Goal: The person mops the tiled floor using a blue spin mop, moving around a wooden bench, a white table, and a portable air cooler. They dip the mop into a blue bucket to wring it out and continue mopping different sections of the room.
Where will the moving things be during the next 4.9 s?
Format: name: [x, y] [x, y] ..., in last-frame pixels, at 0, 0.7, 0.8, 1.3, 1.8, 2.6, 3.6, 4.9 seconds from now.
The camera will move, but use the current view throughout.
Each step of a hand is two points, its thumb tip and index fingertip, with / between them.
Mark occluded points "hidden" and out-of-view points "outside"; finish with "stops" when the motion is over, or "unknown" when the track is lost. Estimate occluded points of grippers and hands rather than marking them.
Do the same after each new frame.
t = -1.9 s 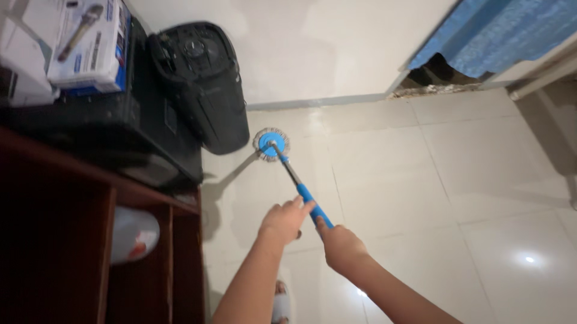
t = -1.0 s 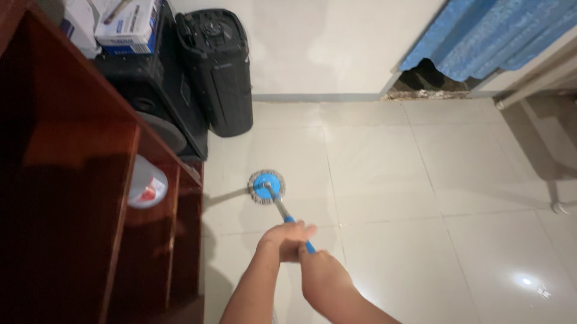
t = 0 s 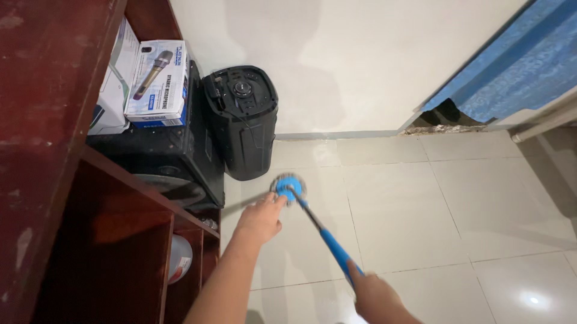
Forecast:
blue spin mop: [318, 225] [337, 199] [342, 211] [317, 158] [352, 198] [359, 205] [283, 250] [304, 298]
left hand: [275, 223]/[283, 197] [280, 221]/[283, 197] [282, 221]/[285, 196] [289, 220]/[292, 199] [299, 221]/[300, 196] [314, 250]/[314, 222] [251, 287]/[250, 259] [314, 315]/[318, 298]
right hand: [364, 296]/[353, 259] [398, 254]/[374, 223] [404, 266]/[380, 234] [341, 195]/[337, 177] [398, 237]/[383, 215] [399, 258]/[383, 218] [319, 309]/[306, 257] outside

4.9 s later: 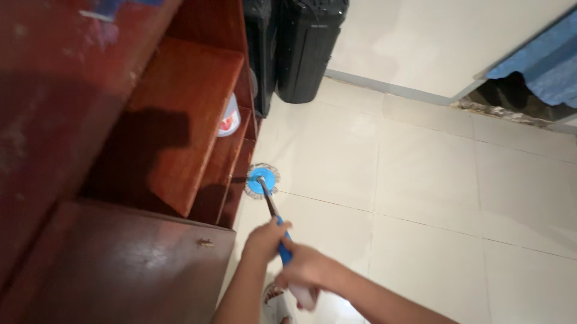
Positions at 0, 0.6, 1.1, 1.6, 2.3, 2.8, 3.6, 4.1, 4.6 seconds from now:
blue spin mop: [274, 213] [315, 228] [275, 169] [284, 136] [326, 242] [310, 179] [290, 193] [289, 181] [297, 171]
left hand: [281, 240]/[289, 227] [327, 262]/[329, 259] [270, 215]/[278, 188] [257, 190]/[273, 164] [335, 285]/[338, 280] [304, 230]/[314, 197] [295, 235]/[298, 229] [298, 213]/[299, 209] [303, 217]/[309, 207]
right hand: [282, 285]/[286, 238] [355, 308]/[352, 268] [275, 237]/[286, 206] [280, 192]/[291, 168] outside/[355, 292] [313, 240]/[324, 213] [301, 264]/[305, 225] [287, 238]/[297, 217] [305, 228]/[307, 199]

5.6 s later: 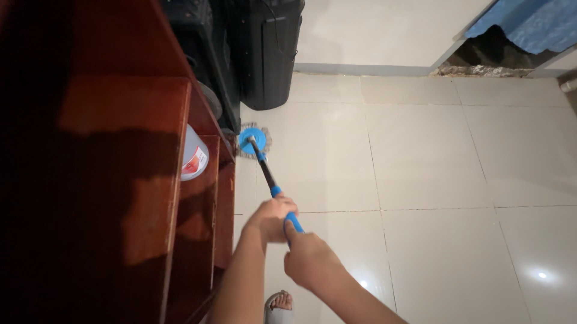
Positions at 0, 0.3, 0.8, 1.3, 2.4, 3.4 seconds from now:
blue spin mop: [272, 184] [274, 202] [274, 255] [259, 178] [335, 274] [286, 110]
left hand: [290, 231]/[293, 217] [290, 251]/[295, 234] [292, 311]/[297, 295] [276, 227]/[278, 212] [357, 317]/[362, 305] [271, 150]/[281, 127]
right hand: [293, 255]/[290, 222] [292, 288]/[289, 241] outside/[290, 309] [273, 251]/[265, 218] outside [284, 154]/[294, 140]

